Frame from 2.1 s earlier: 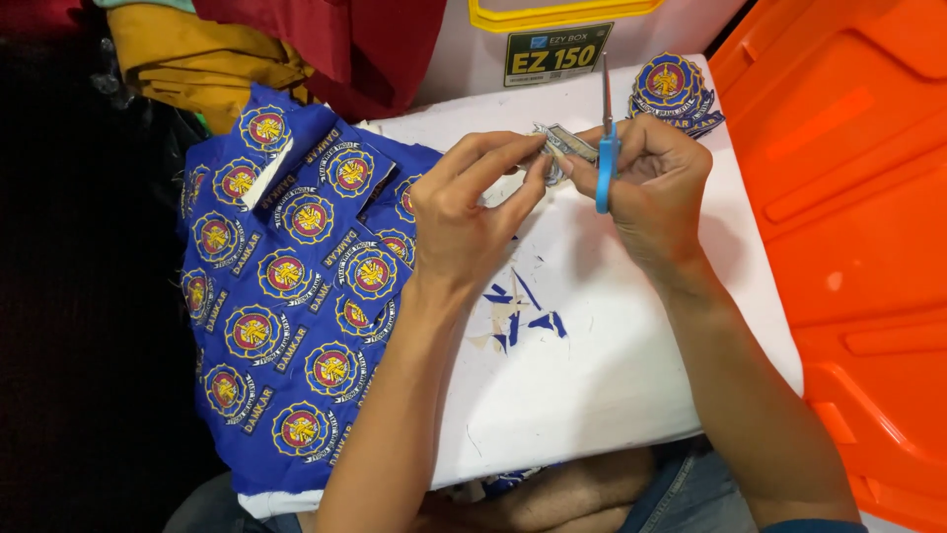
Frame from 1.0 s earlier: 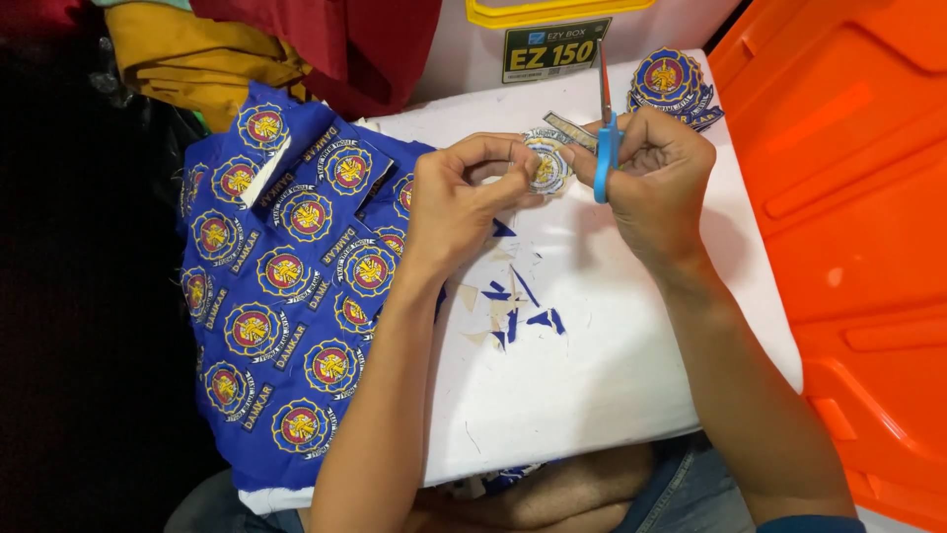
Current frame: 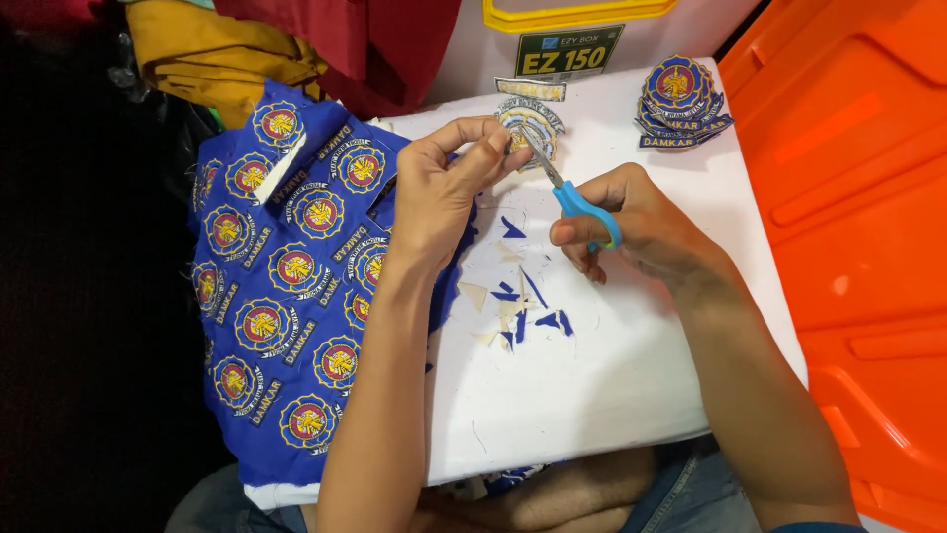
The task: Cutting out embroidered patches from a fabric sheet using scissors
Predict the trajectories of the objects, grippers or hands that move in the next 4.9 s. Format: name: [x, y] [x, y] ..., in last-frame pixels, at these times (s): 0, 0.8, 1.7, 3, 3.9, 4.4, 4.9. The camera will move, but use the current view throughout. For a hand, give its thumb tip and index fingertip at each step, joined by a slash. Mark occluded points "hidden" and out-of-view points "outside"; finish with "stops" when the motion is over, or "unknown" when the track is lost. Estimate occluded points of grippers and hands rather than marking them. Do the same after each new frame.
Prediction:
blue-handled scissors: [564, 191] [640, 117] [649, 111] [626, 155] [571, 194] [573, 194] [627, 126]
embroidered DAMKAR patch: [528, 123] [571, 154] [574, 152] [571, 183] [540, 154] [542, 154] [571, 171]
left hand: [506, 134]/[511, 134] [551, 174]/[551, 169] [542, 148]/[540, 143] [546, 156]/[551, 158] [514, 128]/[518, 134] [516, 132]/[523, 140] [544, 146]/[548, 153]
right hand: [547, 239]/[578, 260] [583, 155]/[613, 159] [582, 148]/[618, 154] [585, 197]/[637, 196] [575, 228]/[627, 214] [585, 225]/[624, 218] [578, 170]/[627, 178]

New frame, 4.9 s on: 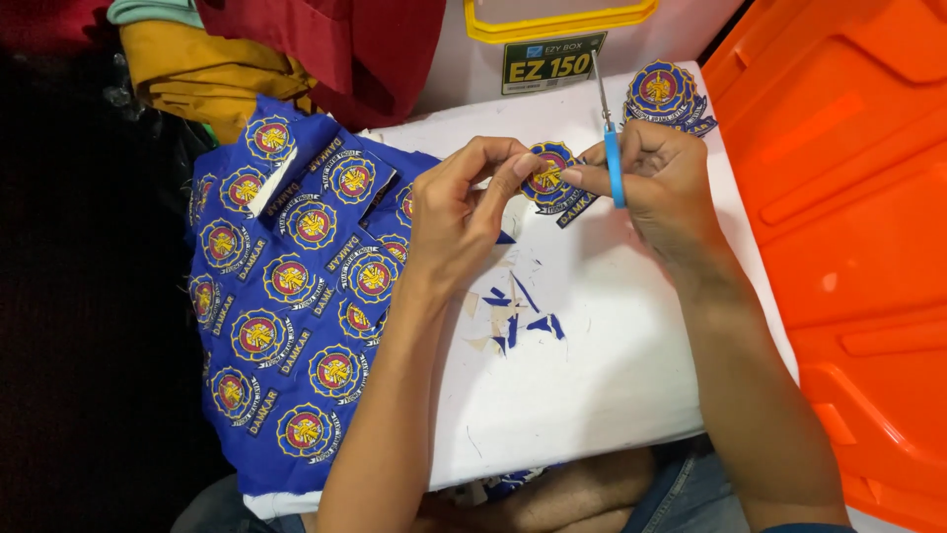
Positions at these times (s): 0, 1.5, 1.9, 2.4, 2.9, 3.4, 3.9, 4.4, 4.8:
blue-handled scissors: [610, 133] [609, 71] [575, 113] [563, 86] [588, 95] [575, 107] [565, 111] [568, 107] [565, 168]
embroidered DAMKAR patch: [555, 179] [550, 100] [530, 128] [517, 134] [533, 123] [531, 129] [525, 130] [519, 126] [497, 113]
left hand: [526, 156]/[530, 163] [524, 119]/[534, 87] [509, 145]/[510, 106] [499, 150]/[494, 98] [510, 150]/[506, 135] [512, 153]/[514, 147] [506, 149]/[507, 152] [501, 145]/[499, 144] [476, 138]/[476, 132]
right hand: [563, 177]/[612, 184] [557, 115]/[610, 115] [520, 157]/[559, 150] [504, 135]/[553, 136] [545, 132]/[594, 139] [539, 142]/[580, 149] [538, 143]/[577, 152] [534, 142]/[573, 152] [547, 214]/[586, 242]

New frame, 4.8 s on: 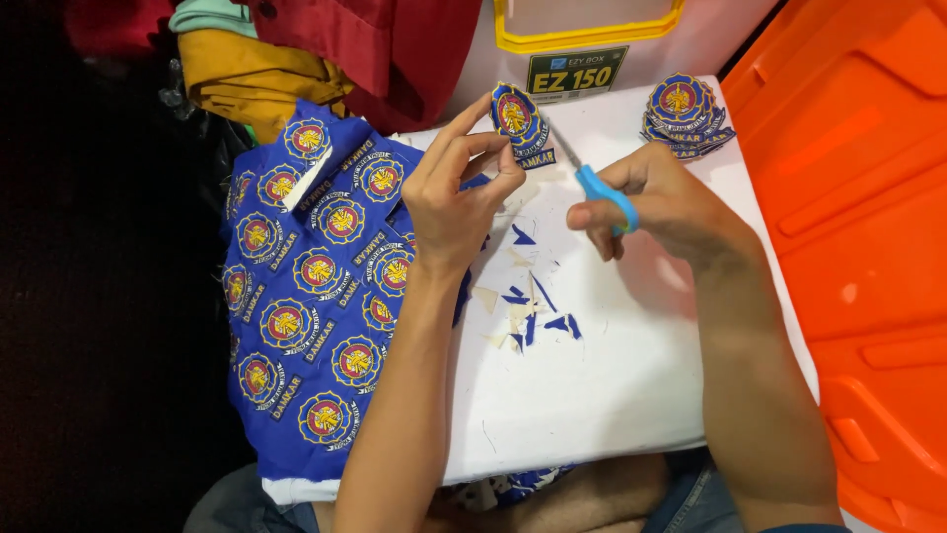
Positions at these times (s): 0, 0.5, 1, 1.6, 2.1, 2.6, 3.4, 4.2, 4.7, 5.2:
blue-handled scissors: [586, 178] [560, 191] [558, 186] [557, 180] [611, 127] [625, 109] [635, 110] [561, 196] [561, 193] [607, 129]
embroidered DAMKAR patch: [521, 124] [517, 121] [518, 120] [518, 119] [538, 125] [559, 141] [571, 142] [504, 112] [503, 115] [524, 162]
left hand: [500, 148]/[500, 142] [500, 147]/[497, 144] [503, 144]/[499, 144] [502, 146]/[496, 141] [514, 143]/[512, 137] [535, 149]/[532, 142] [557, 191]/[533, 138] [491, 139]/[475, 100] [497, 144]/[474, 98] [547, 171]/[525, 111]
right hand: [568, 220]/[604, 249] [546, 230]/[579, 251] [548, 222]/[582, 248] [553, 209]/[592, 238] [574, 173]/[587, 173] [570, 146]/[605, 161] [583, 144]/[624, 159] [558, 242]/[577, 249] [561, 239]/[578, 251] [558, 167]/[587, 168]

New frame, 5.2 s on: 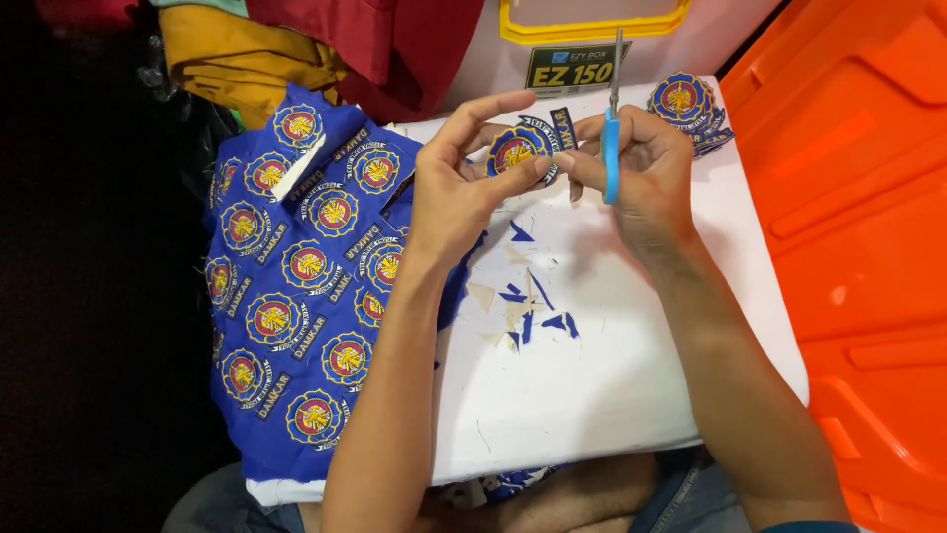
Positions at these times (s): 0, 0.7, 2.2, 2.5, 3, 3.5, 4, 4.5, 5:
blue-handled scissors: [611, 121] [616, 120] [565, 189] [564, 182] [562, 180] [649, 105] [678, 91] [637, 109] [633, 114]
embroidered DAMKAR patch: [527, 152] [549, 143] [532, 124] [536, 125] [535, 124] [576, 149] [592, 129] [568, 159] [564, 161]
left hand: [551, 163]/[529, 100] [548, 147]/[547, 127] [498, 124]/[517, 127] [503, 125]/[523, 124] [503, 124]/[522, 125] [545, 150]/[557, 153] [566, 197]/[524, 161] [557, 165]/[523, 128] [545, 156]/[542, 144]
right hand: [560, 159]/[590, 161] [567, 154]/[625, 165] [551, 241]/[587, 254] [549, 225]/[577, 245] [546, 228]/[583, 246] [596, 144]/[652, 167] [616, 124]/[684, 153] [585, 153]/[643, 162] [586, 149]/[627, 163]

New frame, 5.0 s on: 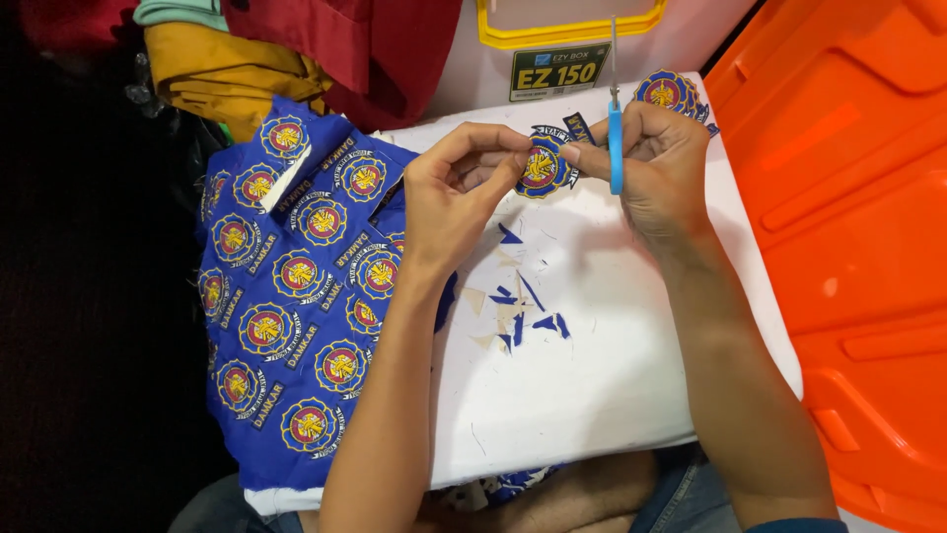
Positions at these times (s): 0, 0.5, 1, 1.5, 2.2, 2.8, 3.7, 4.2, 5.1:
blue-handled scissors: [614, 111] [616, 108] [609, 117] [600, 123] [553, 190] [568, 161] [603, 131] [594, 131] [603, 122]
embroidered DAMKAR patch: [547, 160] [550, 150] [543, 152] [534, 162] [494, 145] [497, 143] [555, 163] [557, 171] [564, 180]
left hand: [527, 156]/[523, 144] [527, 159]/[521, 146] [538, 154]/[525, 122] [533, 151]/[497, 142] [488, 140]/[444, 130] [486, 141]/[441, 127] [534, 154]/[546, 151] [536, 157]/[541, 158] [529, 166]/[530, 159]
right hand: [570, 147]/[611, 159] [572, 145]/[609, 158] [564, 152]/[599, 162] [563, 160]/[608, 171] [542, 247]/[560, 248] [543, 216]/[556, 214] [559, 154]/[607, 173] [558, 156]/[598, 171] [556, 161]/[619, 172]

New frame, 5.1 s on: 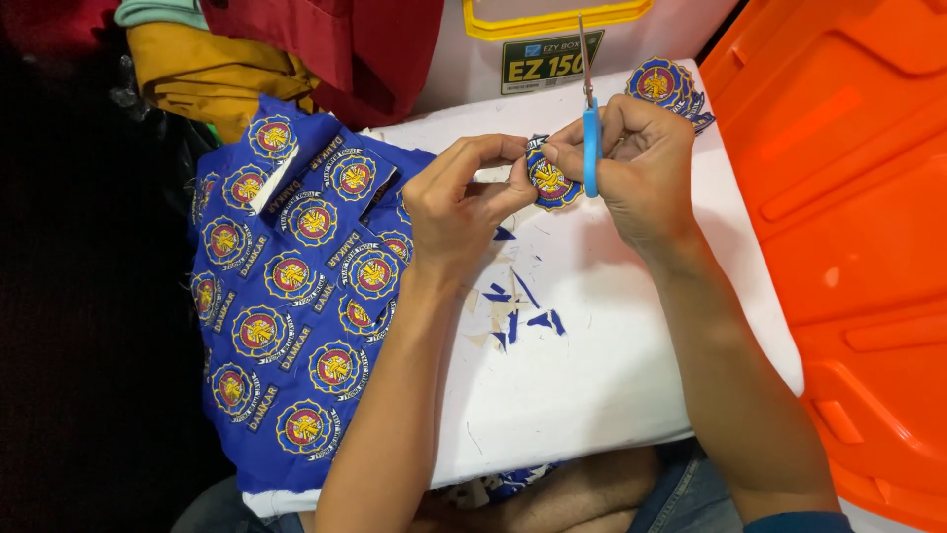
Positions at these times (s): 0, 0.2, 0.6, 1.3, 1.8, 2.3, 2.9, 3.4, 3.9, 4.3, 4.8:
blue-handled scissors: [590, 113] [589, 112] [589, 114] [582, 121] [592, 111] [548, 194] [545, 195] [543, 193] [536, 192] [529, 189] [516, 186]
embroidered DAMKAR patch: [552, 173] [551, 175] [556, 180] [558, 183] [553, 174] [497, 139] [506, 145] [511, 142] [511, 141] [507, 138] [500, 130]
left hand: [516, 160]/[517, 153] [515, 162]/[515, 155] [530, 168]/[520, 161] [534, 175]/[527, 165] [528, 173]/[507, 111] [477, 146]/[446, 96] [479, 150]/[448, 109] [478, 151]/[441, 119] [473, 149]/[439, 118] [468, 144]/[433, 122] [462, 137]/[429, 113]
right hand: [544, 155]/[608, 164] [545, 156]/[611, 167] [540, 159]/[586, 168] [541, 168]/[589, 170] [539, 159]/[590, 162] [546, 253]/[566, 255] [552, 249]/[570, 256] [568, 235]/[563, 258] [567, 233]/[557, 254] [559, 231]/[547, 252] [531, 236]/[530, 251]

